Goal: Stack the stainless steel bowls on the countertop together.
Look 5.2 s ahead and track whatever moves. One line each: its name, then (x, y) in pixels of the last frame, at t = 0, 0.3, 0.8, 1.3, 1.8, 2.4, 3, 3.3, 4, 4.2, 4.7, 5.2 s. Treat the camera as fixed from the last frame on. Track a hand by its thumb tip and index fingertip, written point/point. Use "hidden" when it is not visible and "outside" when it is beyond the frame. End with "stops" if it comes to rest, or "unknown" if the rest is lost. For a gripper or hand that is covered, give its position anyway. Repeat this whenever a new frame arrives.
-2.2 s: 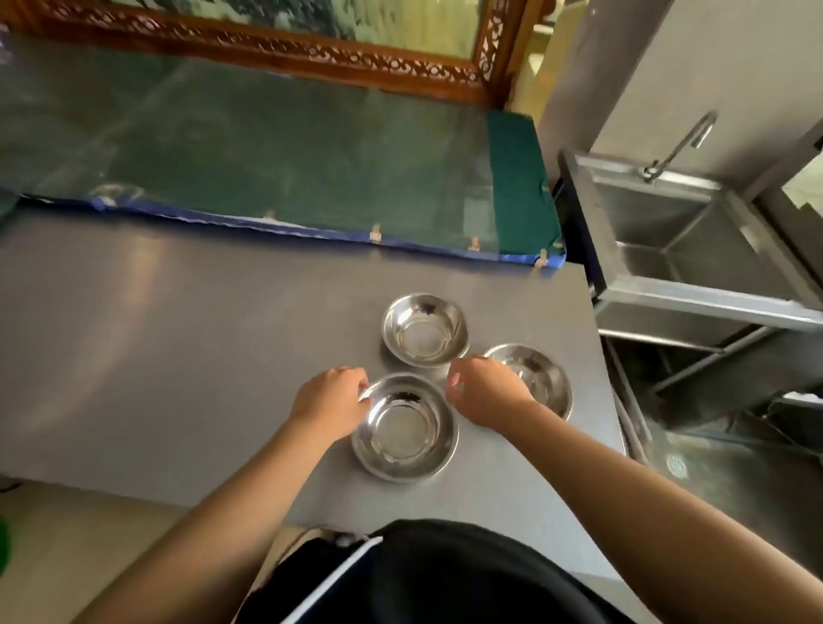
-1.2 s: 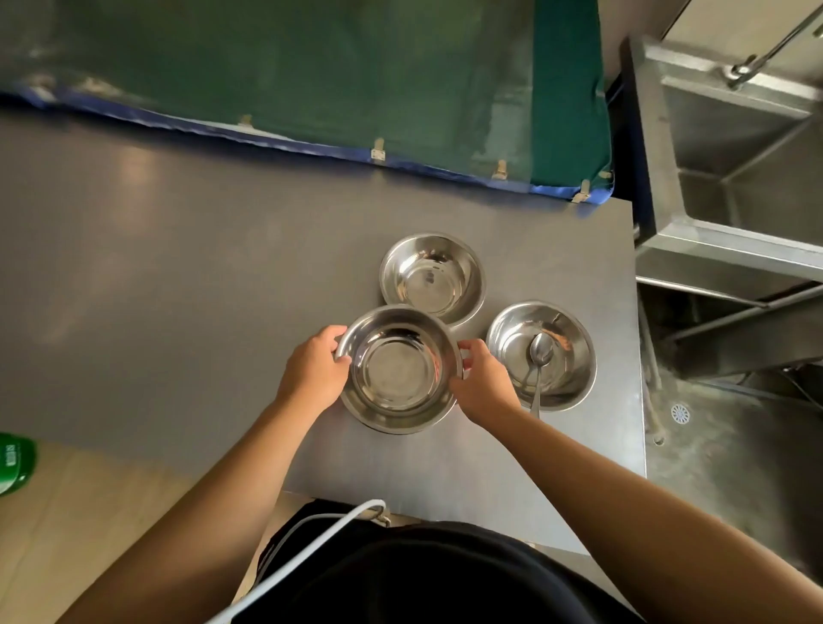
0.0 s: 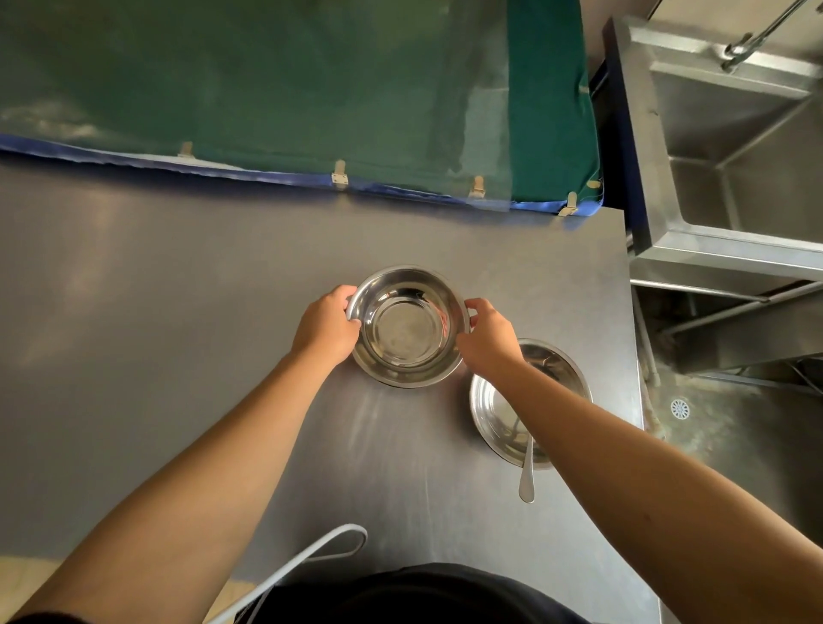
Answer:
stainless steel bowl: (406, 327) (409, 328) (408, 340) (408, 354) (406, 351) (406, 351) (406, 351) (406, 351) hidden hidden hidden hidden
stainless steel bowl: (529, 403) (529, 403) (529, 403) (529, 403) (529, 403) (535, 405) (526, 374) (461, 358) (410, 356) stops
metal spoon: (529, 463) (529, 463) (529, 463) (529, 463) (529, 463) (562, 444) (555, 420) (478, 403) (412, 393) (411, 392) stops
left hand: (350, 320)/(357, 296) (352, 324)/(360, 300) (354, 341)/(358, 317) (355, 360)/(356, 337) (465, 390)/(458, 375) (511, 411)/(478, 372) (500, 382)/(467, 345) (429, 365)/(410, 337) (372, 367)/(361, 348) (373, 366)/(359, 340) (371, 357)/(355, 323) (357, 348)/(359, 331)
right hand: (465, 333)/(467, 302) (469, 329)/(468, 301) (476, 341)/(464, 321) (488, 357)/(488, 336) (579, 379)/(588, 370) (587, 416)/(578, 396) (585, 382)/(575, 358) (523, 364)/(510, 343) (474, 367)/(466, 350) (474, 366)/(467, 348) (469, 359)/(465, 328) (468, 362)/(474, 334)

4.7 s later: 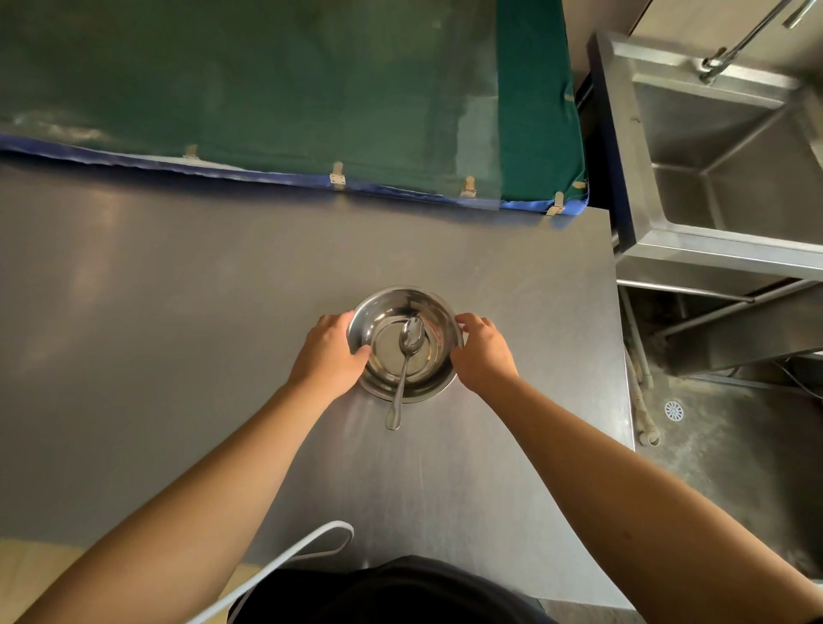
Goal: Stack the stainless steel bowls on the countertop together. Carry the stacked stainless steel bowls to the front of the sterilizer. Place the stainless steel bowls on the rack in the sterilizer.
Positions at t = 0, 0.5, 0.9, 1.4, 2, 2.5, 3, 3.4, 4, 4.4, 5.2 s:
stainless steel bowl: (404, 345) (404, 344) (404, 352) (425, 371) (622, 499) outside hidden hidden hidden hidden hidden
metal spoon: (404, 368) (407, 366) (406, 376) (413, 429) outside outside hidden hidden hidden hidden hidden
left hand: (366, 344)/(351, 313) (353, 337)/(355, 321) (344, 346)/(360, 323) (366, 351)/(375, 328) (547, 437)/(566, 415) outside outside unknown
right hand: (460, 347)/(457, 318) (460, 350)/(466, 324) (464, 365)/(459, 344) (494, 401)/(492, 375) (721, 570)/(728, 535) outside unknown

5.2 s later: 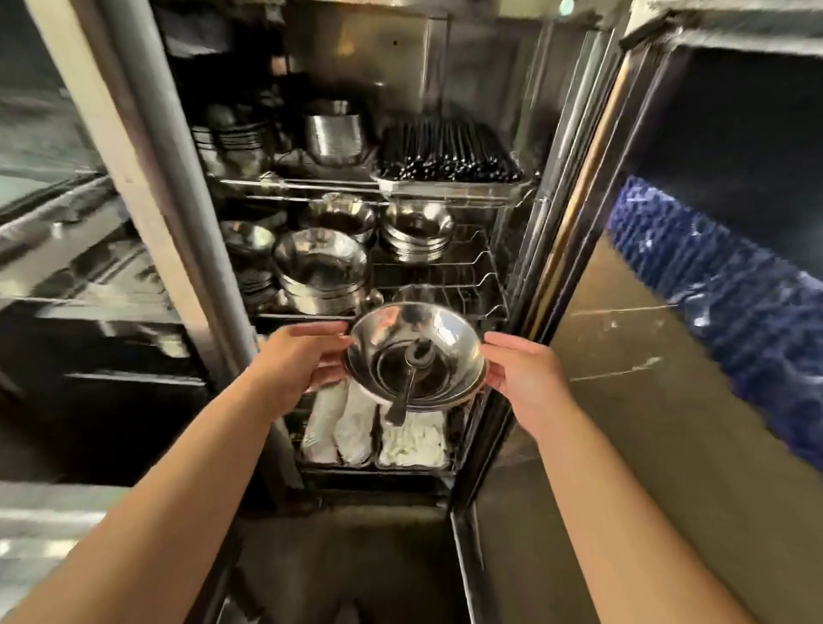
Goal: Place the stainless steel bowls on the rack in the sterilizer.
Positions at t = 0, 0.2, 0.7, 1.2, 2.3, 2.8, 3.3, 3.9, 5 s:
stainless steel bowl: (415, 355) (422, 303) (435, 273) (440, 286) stops
metal spoon: (409, 380) (417, 324) (431, 290) (438, 301) (440, 310) (439, 315) (433, 302) (411, 357) (384, 355)
left hand: (348, 346)/(350, 331) (368, 290)/(368, 283) (396, 264)/(398, 267) (410, 275)/(410, 279) (411, 296)/(399, 278) (382, 338)/(368, 318) (375, 348)/(366, 314) (362, 340)/(367, 312) (376, 347)/(367, 310)
right hand: (475, 353)/(482, 338) (472, 305)/(478, 293) (477, 273)/(477, 265) (475, 277)/(483, 274) (442, 280)/(447, 275) (440, 297)/(448, 299) (431, 300)/(432, 311) (416, 361)/(424, 368) (388, 357)/(395, 366)

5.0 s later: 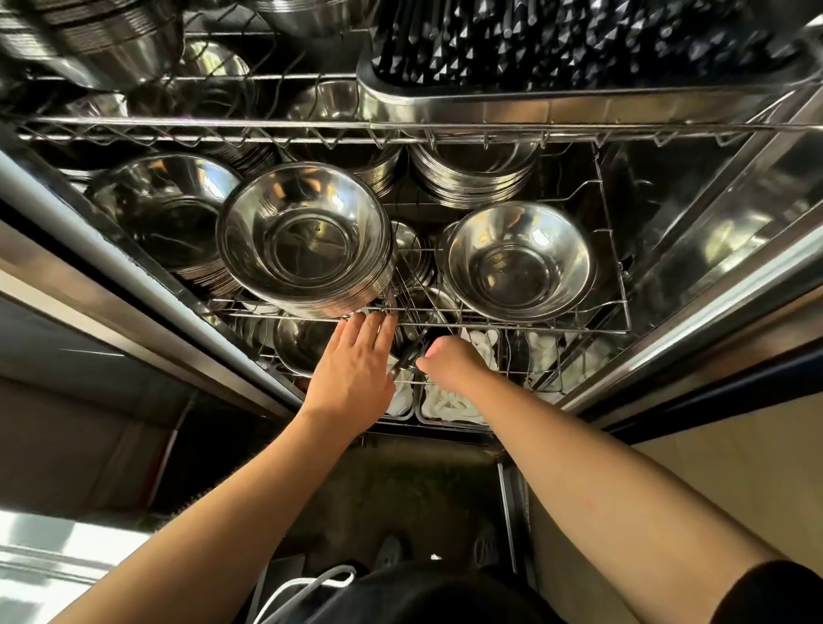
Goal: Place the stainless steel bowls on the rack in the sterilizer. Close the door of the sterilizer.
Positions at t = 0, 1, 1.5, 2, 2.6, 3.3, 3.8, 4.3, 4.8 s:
stainless steel bowl: (517, 260) (512, 261) (507, 263) (472, 267) (465, 266) stops
left hand: (401, 366)/(387, 306) (492, 335)/(481, 235) (490, 339)/(469, 241) (472, 325)/(438, 241) (442, 320)/(438, 273) (424, 325)/(418, 272) (487, 365)/(490, 264) unknown
right hand: (423, 359)/(432, 376) (499, 323)/(564, 247) (497, 322)/(574, 248) (462, 328)/(532, 255) (472, 333)/(519, 236) (465, 329)/(509, 260) (620, 409)/(671, 333) unknown

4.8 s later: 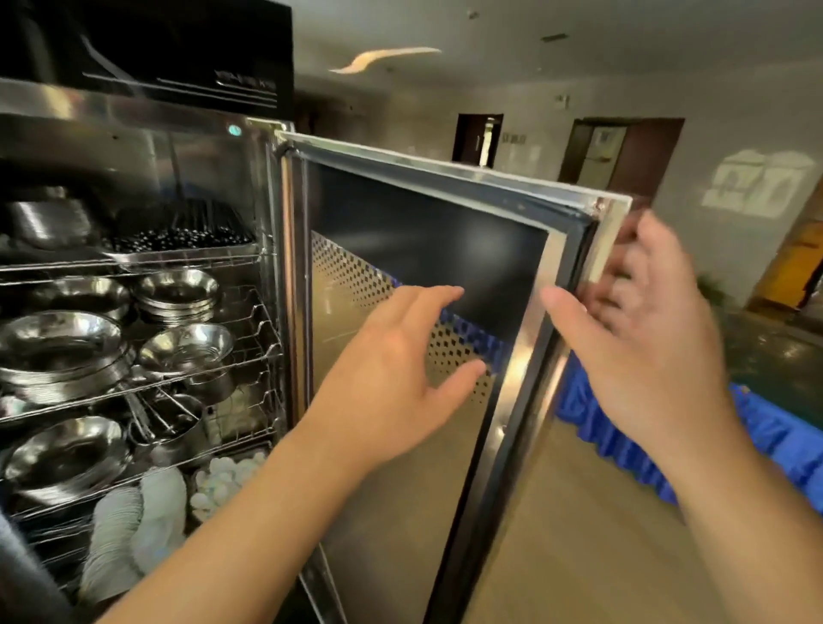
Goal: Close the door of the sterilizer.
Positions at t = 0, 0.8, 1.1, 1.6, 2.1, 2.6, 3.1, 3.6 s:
glass sterilizer door with steel frame: (431, 399) (343, 394) (223, 435) (172, 383) (189, 349) (195, 338) (187, 322) (173, 315)
left hand: (481, 366)/(461, 287) (150, 465)/(70, 255) outside outside outside outside outside outside
right hand: (539, 301)/(617, 202) (155, 405)/(215, 204) outside outside outside outside outside outside

